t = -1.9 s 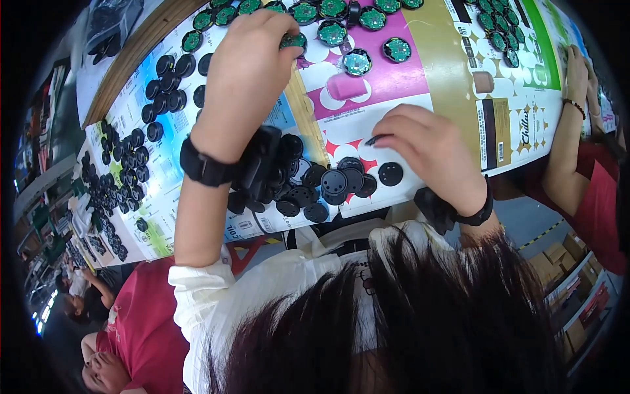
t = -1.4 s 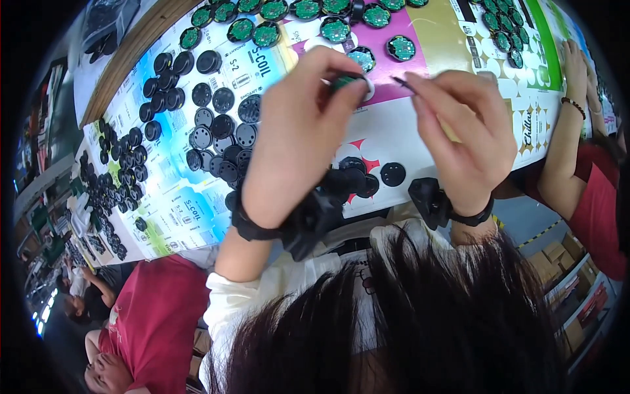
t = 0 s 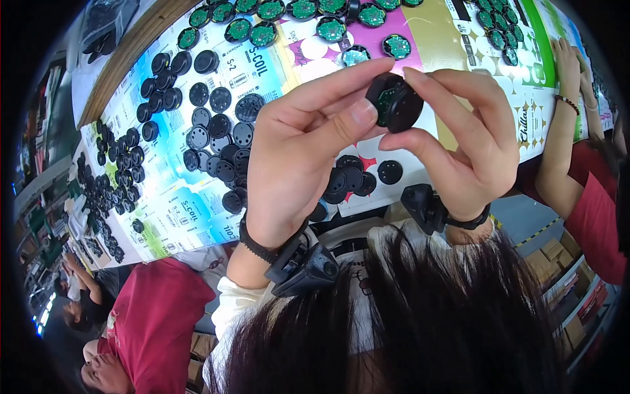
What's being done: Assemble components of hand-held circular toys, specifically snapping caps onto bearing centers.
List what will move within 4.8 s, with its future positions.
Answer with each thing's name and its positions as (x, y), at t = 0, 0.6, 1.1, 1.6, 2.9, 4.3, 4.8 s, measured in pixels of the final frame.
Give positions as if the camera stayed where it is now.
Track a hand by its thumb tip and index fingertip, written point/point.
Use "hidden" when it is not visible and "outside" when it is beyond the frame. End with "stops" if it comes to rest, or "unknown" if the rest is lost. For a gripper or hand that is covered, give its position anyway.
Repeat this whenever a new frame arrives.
round toy body with green circuit board: (386, 98) (388, 104) (389, 111) (407, 117) (271, 81) stops
black round cap: (404, 108) (397, 112) (391, 116) (404, 120) hidden hidden hidden
round toy body with green circuit board: (355, 57) (355, 57) (355, 57) (355, 57) (362, 57) (369, 107) (383, 127)
black round cap: (390, 171) (390, 171) (390, 171) (390, 171) (390, 161) (391, 118) (396, 139)
left hand: (367, 104)/(376, 61) (367, 123)/(375, 70) (375, 132)/(371, 80) (386, 117)/(396, 83) (360, 67)/(355, 44) (348, 111)/(359, 68) (348, 132)/(366, 77)
right hand: (396, 136)/(413, 73) (389, 145)/(407, 75) (388, 153)/(403, 82) (399, 131)/(398, 74) (397, 183)/(395, 159) (385, 142)/(403, 82) (383, 171)/(404, 98)

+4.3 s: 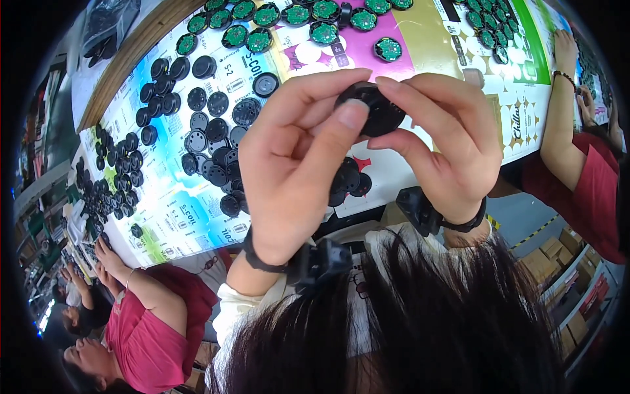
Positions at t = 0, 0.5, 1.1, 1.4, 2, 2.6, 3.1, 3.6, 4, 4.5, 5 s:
round toy body with green circuit board: (360, 104) (374, 121) (365, 114) (348, 126) (279, 88) hidden hidden (247, 71) stops
black round cap: (380, 111) (383, 130) (372, 121) (351, 130) hidden hidden hidden hidden hidden hidden hidden
round toy body with green circuit board: (259, 40) (259, 40) (259, 40) (259, 40) (259, 40) (259, 40) (290, 58) (344, 94) (334, 96) (341, 123) (347, 130)
black round cap: hidden hidden hidden hidden hidden (339, 166) (374, 97) (376, 101) (376, 105) (375, 147) (362, 139)
left hand: (341, 109)/(351, 69) (341, 128)/(358, 79) (340, 127)/(355, 78) (337, 132)/(341, 91) (275, 88)/(285, 70) (255, 74)/(258, 48) (272, 42)/(262, 34) (350, 101)/(363, 76) (351, 117)/(343, 62) (310, 154)/(346, 78) (322, 150)/(348, 86)
right hand: (378, 140)/(392, 81) (377, 167)/(393, 94) (377, 148)/(379, 91) (359, 141)/(354, 88) (345, 138)/(342, 89) (347, 172)/(342, 158) (390, 97)/(389, 82) (394, 101)/(389, 66) (384, 132)/(382, 73) (372, 178)/(379, 93) (365, 167)/(368, 97)

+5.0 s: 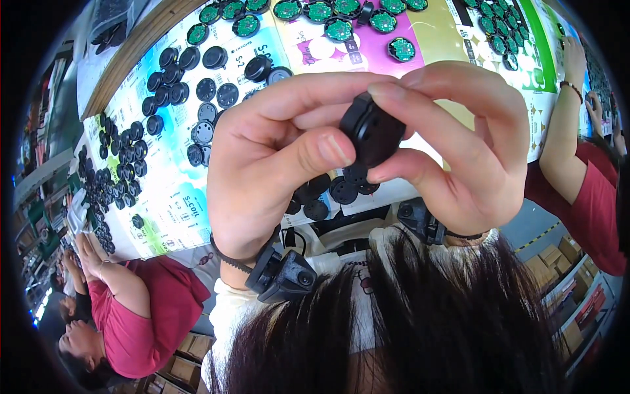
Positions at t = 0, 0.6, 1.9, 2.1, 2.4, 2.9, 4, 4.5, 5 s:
round toy body with green circuit board: (366, 126) (357, 107) hidden hidden hidden (329, 59) stops
black round cap: (379, 136) (358, 112) hidden hidden hidden hidden hidden hidden hidden
round toy body with green circuit board: (338, 30) (338, 30) (354, 39) (367, 64) (339, 87) (371, 101) (394, 117) (388, 105) (382, 107)
black round cap: (357, 163) (357, 163) (367, 157) (414, 129) (419, 120) (410, 109) (409, 131) (399, 116) (390, 115)
left hand: (345, 144)/(366, 83) (346, 106)/(365, 88) (360, 54)/(360, 36) (378, 62)/(385, 52) (332, 57)/(356, 55) (371, 105)/(378, 67) (373, 126)/(394, 66) (377, 120)/(390, 78) (366, 92)/(390, 80)
right hand: (378, 165)/(388, 94) (369, 121)/(356, 81) (375, 164)/(370, 148) (414, 136)/(418, 109) (431, 127)/(435, 84) (418, 121)/(417, 73) (391, 159)/(413, 88) (390, 134)/(412, 78) (378, 143)/(377, 80)

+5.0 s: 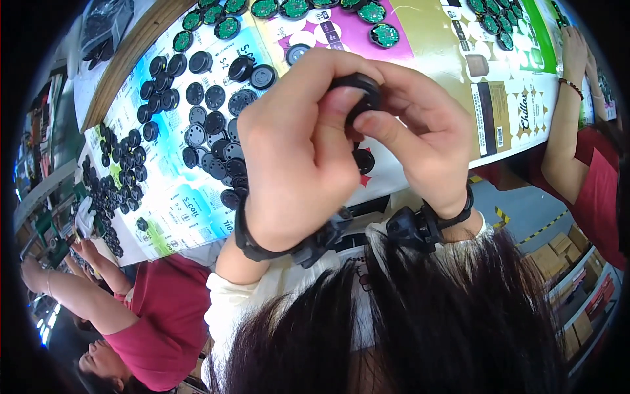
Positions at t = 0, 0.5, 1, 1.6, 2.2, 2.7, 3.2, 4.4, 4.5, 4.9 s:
round toy body with green circuit board: (356, 95) (320, 83) (296, 77) stops
round toy body with green circuit board: (293, 8) (293, 8) (293, 8) (354, 56) (337, 72) (337, 89) (349, 91) (331, 103) (331, 109) (304, 130)
black round cap: hidden (342, 134) (357, 109) (403, 80) (390, 81) (378, 82) (377, 100) (342, 108) (339, 112) (316, 127)
left hand: (335, 80)/(362, 66) (302, 90)/(334, 60) (287, 24)/(293, 3) (347, 48)/(347, 16) (343, 85)/(328, 39) (335, 94)/(333, 52) (321, 106)/(333, 45) (321, 110)/(332, 71) (320, 112)/(335, 80) (306, 125)/(323, 102)
right hand: (358, 133)/(352, 68) (353, 147)/(332, 129) (368, 113)/(360, 100) (422, 85)/(412, 43) (407, 88)/(397, 43) (374, 109)/(377, 49) (376, 132)/(385, 60) (345, 118)/(337, 66) (337, 135)/(333, 76) (325, 133)/(313, 91)

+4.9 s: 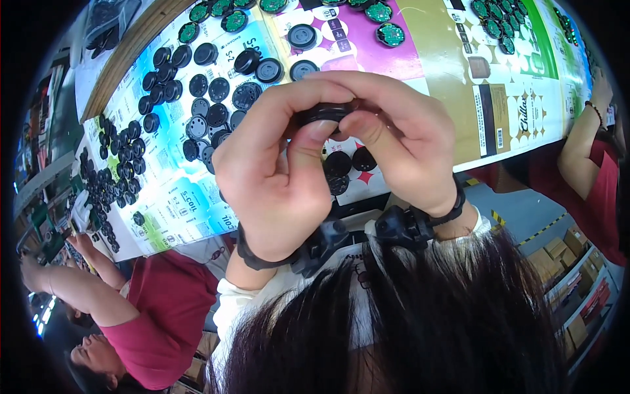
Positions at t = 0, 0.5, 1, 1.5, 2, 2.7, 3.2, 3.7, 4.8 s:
round toy body with green circuit board: (323, 115) (157, 143) (160, 143) stops
round toy body with green circuit board: (234, 21) (234, 21) (234, 21) (275, 32) (313, 73) (295, 107) (282, 127) (286, 132) (276, 36)
black round cap: (338, 164) (349, 135) (359, 108) (368, 84) (353, 71) (360, 87) (339, 132) (337, 136) hidden
left hand: (316, 116)/(336, 93) (172, 147)/(165, 119) (211, 60)/(198, 52) (279, 35)/(271, 17) (311, 93)/(319, 51) (300, 122)/(322, 61) (312, 167)/(323, 70) (323, 177)/(326, 82) (273, 45)/(288, 32)
right hand: (335, 125)/(326, 83) (354, 169)/(326, 146) (358, 145)/(326, 128) (380, 88)/(368, 64) (376, 66)/(364, 37) (354, 129)/(349, 44) (348, 167)/(327, 85) (344, 179)/(323, 94) (365, 128)/(356, 69)

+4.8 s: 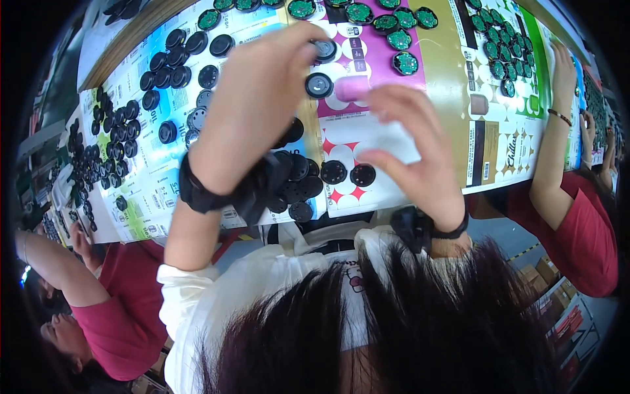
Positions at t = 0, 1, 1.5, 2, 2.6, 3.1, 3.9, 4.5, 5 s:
round toy body with green circuit board: (307, 51) (278, 42) (262, 39) stops
round toy body with green circuit board: (301, 8) (344, 43) (375, 109) (396, 124) (384, 121) (363, 106) (333, 53) (310, 18) (310, 18)
black round cap: (362, 175) (415, 126) (411, 108) (413, 136) (399, 128) (373, 112) hidden hidden hidden
round toy body with green circuit board: (358, 14) (358, 14) (358, 14) (358, 14) (358, 14) (358, 14) (358, 13) (409, 92) (422, 107)
black round cap: (334, 172) (334, 172) (334, 172) (334, 172) (334, 172) (333, 165) (331, 153) (423, 128) (430, 117)
left hand: (295, 56)/(311, 45) (346, 55)/(353, 29) (381, 128)/(386, 78) (387, 145)/(391, 75) (387, 140)/(389, 95) (357, 104)/(372, 84) (350, 11)/outside (403, 97)/(413, 79) (413, 117)/(416, 81)
right hand: (369, 151)/(372, 96) (423, 131)/(424, 103) (397, 140)/(418, 82) (389, 176)/(418, 103) (386, 158)/(403, 103) (373, 128)/(380, 76) (350, 163)/(333, 147) (435, 135)/(442, 103) (415, 143)/(450, 91)

